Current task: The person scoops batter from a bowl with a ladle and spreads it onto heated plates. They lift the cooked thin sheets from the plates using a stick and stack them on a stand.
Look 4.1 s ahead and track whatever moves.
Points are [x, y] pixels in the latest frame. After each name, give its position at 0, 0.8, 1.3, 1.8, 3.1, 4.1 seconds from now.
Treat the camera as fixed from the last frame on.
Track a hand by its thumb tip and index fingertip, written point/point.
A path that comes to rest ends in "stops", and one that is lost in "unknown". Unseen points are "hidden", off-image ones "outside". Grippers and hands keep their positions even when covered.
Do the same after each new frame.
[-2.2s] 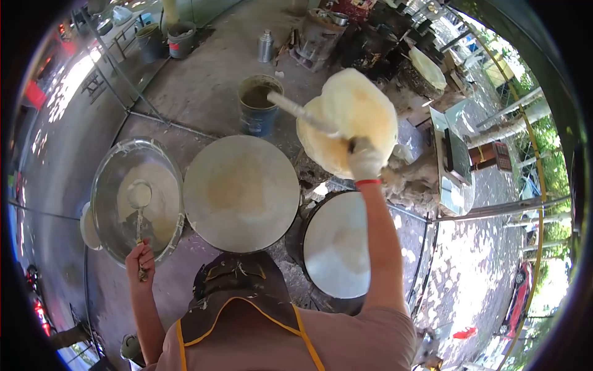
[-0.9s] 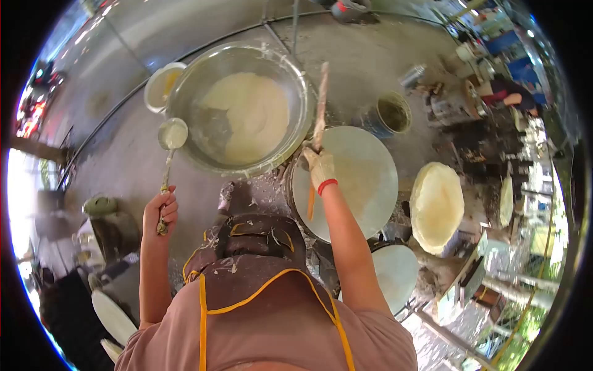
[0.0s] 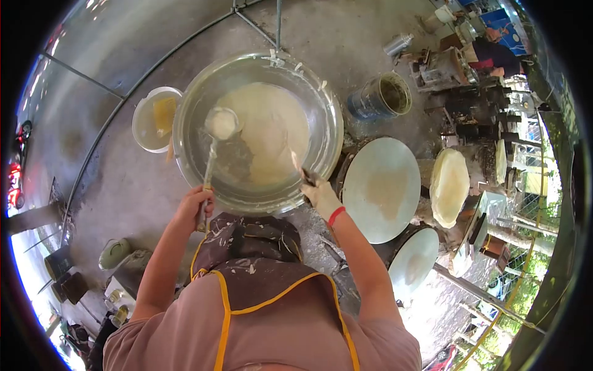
metal ladle: [213, 153] [246, 164] [280, 134] [287, 153] [223, 171] [346, 218]
long flat wooden stick: [304, 176] [317, 179] [329, 174] [368, 194] [284, 191] [354, 240]
left hand: [211, 191]/[212, 190] [243, 196]/[237, 195] [261, 190]/[262, 185] [256, 206]/[260, 206] [223, 202]/[216, 199] [306, 264]/[305, 263]
right hand: [304, 183]/[302, 172] [324, 183]/[328, 190] [335, 188]/[332, 178] [374, 204]/[365, 188] [290, 197]/[297, 195] [354, 257]/[352, 242]

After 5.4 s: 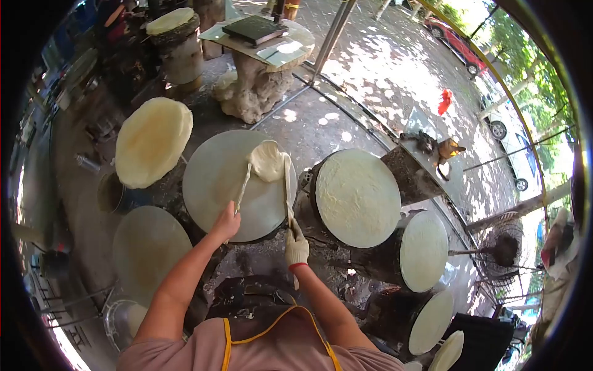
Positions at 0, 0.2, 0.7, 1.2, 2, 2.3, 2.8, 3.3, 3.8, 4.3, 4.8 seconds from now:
metal ladle: [247, 178] [243, 163] [211, 151] [197, 167] [154, 179] [161, 213] [187, 226] [216, 246] [221, 254] [136, 278] [123, 309]
long flat wooden stick: [290, 213] [279, 206] [278, 200] [249, 191] [238, 187] [237, 186] [255, 192] [260, 165] [264, 214] [214, 253] [227, 252]
left hand: [237, 213]/[234, 204] [224, 199]/[223, 191] [195, 187]/[194, 179] [172, 209]/[175, 189] [165, 229]/[170, 225] [182, 250]/[180, 245] [211, 271]/[200, 265] [236, 296]/[224, 286] [232, 301]/[220, 290] [163, 328]/[162, 318] [147, 346]/[147, 338]
right hand: [289, 230]/[294, 222] [277, 219]/[283, 211] [273, 208]/[274, 205] [246, 192]/[246, 188] [251, 196]/[250, 195] [251, 189]/[249, 191] [276, 184]/[273, 186] [268, 178]/[265, 178] [282, 215]/[279, 216] [214, 264]/[213, 258] [221, 263]/[222, 258]

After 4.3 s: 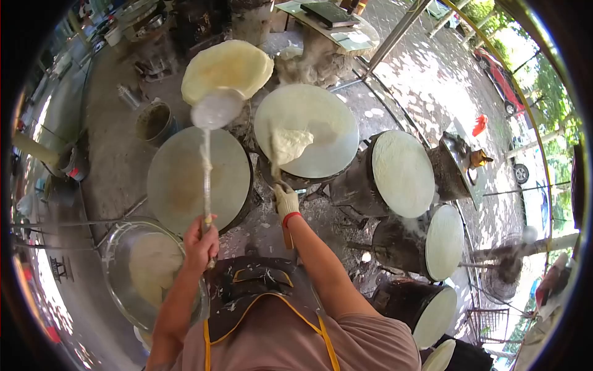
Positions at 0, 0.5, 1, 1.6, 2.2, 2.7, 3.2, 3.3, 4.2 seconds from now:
metal ladle: [208, 162] [164, 201] [219, 210] [312, 203] [292, 198] [307, 194] [311, 192] [310, 175] [297, 183]
long flat wooden stick: [277, 178] [288, 183] [319, 190] [333, 196] [357, 192] [346, 149] [347, 148] [351, 164] [339, 179]
left hand: [213, 229]/[215, 218] [174, 255]/[179, 245] [226, 265]/[230, 253] [318, 256]/[317, 244] [287, 244]/[289, 236] [302, 233]/[306, 227] [313, 215]/[313, 217] [317, 200]/[314, 202] [299, 219]/[301, 217]
right hand: [275, 188]/[273, 184] [279, 191]/[278, 190] [319, 208]/[317, 207] [347, 206]/[345, 206] [354, 186]/[352, 180] [348, 158]/[346, 155] [352, 159]/[348, 158] [360, 174]/[354, 171] [343, 188]/[338, 181]

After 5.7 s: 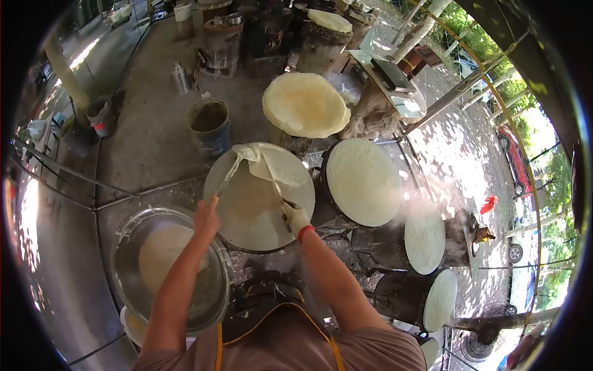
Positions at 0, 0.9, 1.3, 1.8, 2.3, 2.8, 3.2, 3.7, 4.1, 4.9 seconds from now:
metal ladle: [230, 173] [214, 206] [207, 215] [180, 259] [199, 296] [205, 301] [176, 312] [162, 325] [174, 328] [256, 313]
long flat wooden stick: [278, 192] [270, 183] [263, 198] [287, 200] [289, 169] [303, 219] [248, 273] [247, 271] [273, 264] [299, 269]
left hand: [211, 214]/[213, 193] [197, 252]/[199, 231] [207, 266]/[202, 249] [216, 289]/[207, 282] [236, 316]/[227, 310] [234, 323]/[227, 315] [195, 340]/[192, 331] [180, 354]/[180, 345] [195, 358]/[194, 349] [274, 340]/[272, 331]
right hand: [285, 205]/[283, 205] [280, 195]/[279, 193] [276, 206]/[272, 204] [293, 198]/[293, 202] [298, 183]/[298, 186] [310, 216]/[307, 218] [253, 281]/[252, 283] [242, 281]/[244, 277] [268, 272]/[270, 268] [313, 276]/[311, 272]

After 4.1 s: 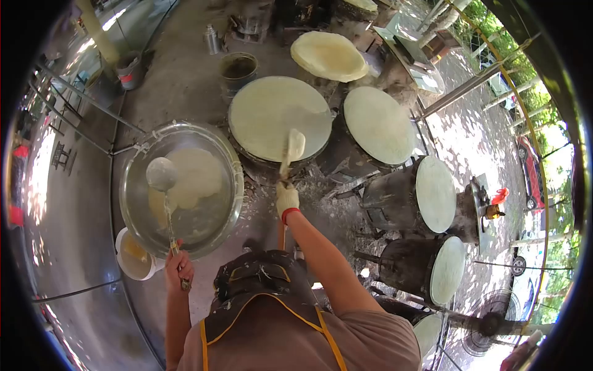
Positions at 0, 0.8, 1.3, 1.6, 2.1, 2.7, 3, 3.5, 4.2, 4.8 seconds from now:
metal ladle: [168, 210] [261, 188] [244, 183] [250, 180] [296, 178] [282, 144] [277, 131] [298, 190] [420, 329] [421, 336]
long flat wooden stick: [284, 176] [310, 182] [325, 126] [321, 152] [341, 127] [330, 161] [314, 158] [349, 205] outside outside
thin round cooked sheet: [427, 334] [427, 334] [427, 334] [427, 334] [427, 334] [427, 334] [427, 334] [427, 334] [427, 334] [426, 355]
left hand: [179, 253]/[182, 241] [273, 229]/[273, 219] [250, 222]/[251, 214] [253, 218]/[254, 211] [297, 212]/[299, 208] [291, 176]/[288, 176] [273, 166]/[274, 166] [296, 216]/[292, 219] [408, 336]/[407, 336] [413, 340]/[412, 339]
right hand: [278, 182]/[280, 183] [323, 190]/[321, 190] [326, 136]/[328, 133] [317, 153]/[317, 150] [339, 136]/[337, 133] [328, 172]/[324, 174] [318, 167]/[315, 164] [347, 222]/[345, 217] outside outside

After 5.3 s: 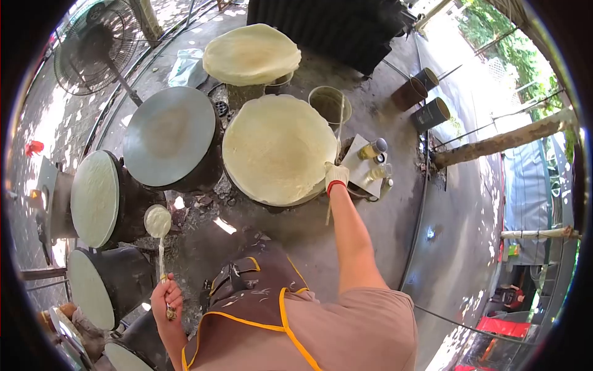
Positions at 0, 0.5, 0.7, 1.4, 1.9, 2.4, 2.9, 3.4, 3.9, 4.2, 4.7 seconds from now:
metal ladle: [161, 252] [167, 260] [165, 261] [167, 263] [157, 251] [153, 235] [148, 309] outside outside outside outside
long flat wooden stick: [335, 158] [350, 156] [341, 174] [330, 116] outside [242, 54] [162, 203] outside outside outside outside
thin round cooked sheet: [279, 149] [280, 150] [280, 150] [274, 148] [266, 62] [250, 27] [228, 56] hidden hidden hidden hidden
left hand: [165, 281]/[169, 276] [172, 288]/[175, 282] [171, 290]/[174, 283] [173, 293]/[176, 286] [169, 275]/[171, 269] [168, 261]/[170, 253] [184, 327]/[178, 318] outside outside outside outside
right hand: [328, 163]/[334, 168] [343, 153]/[347, 158] [335, 176]/[338, 180] [316, 139]/[320, 137] [276, 7]/[275, 7] [249, 51]/[248, 51] [185, 199]/[172, 188] outside outside outside outside

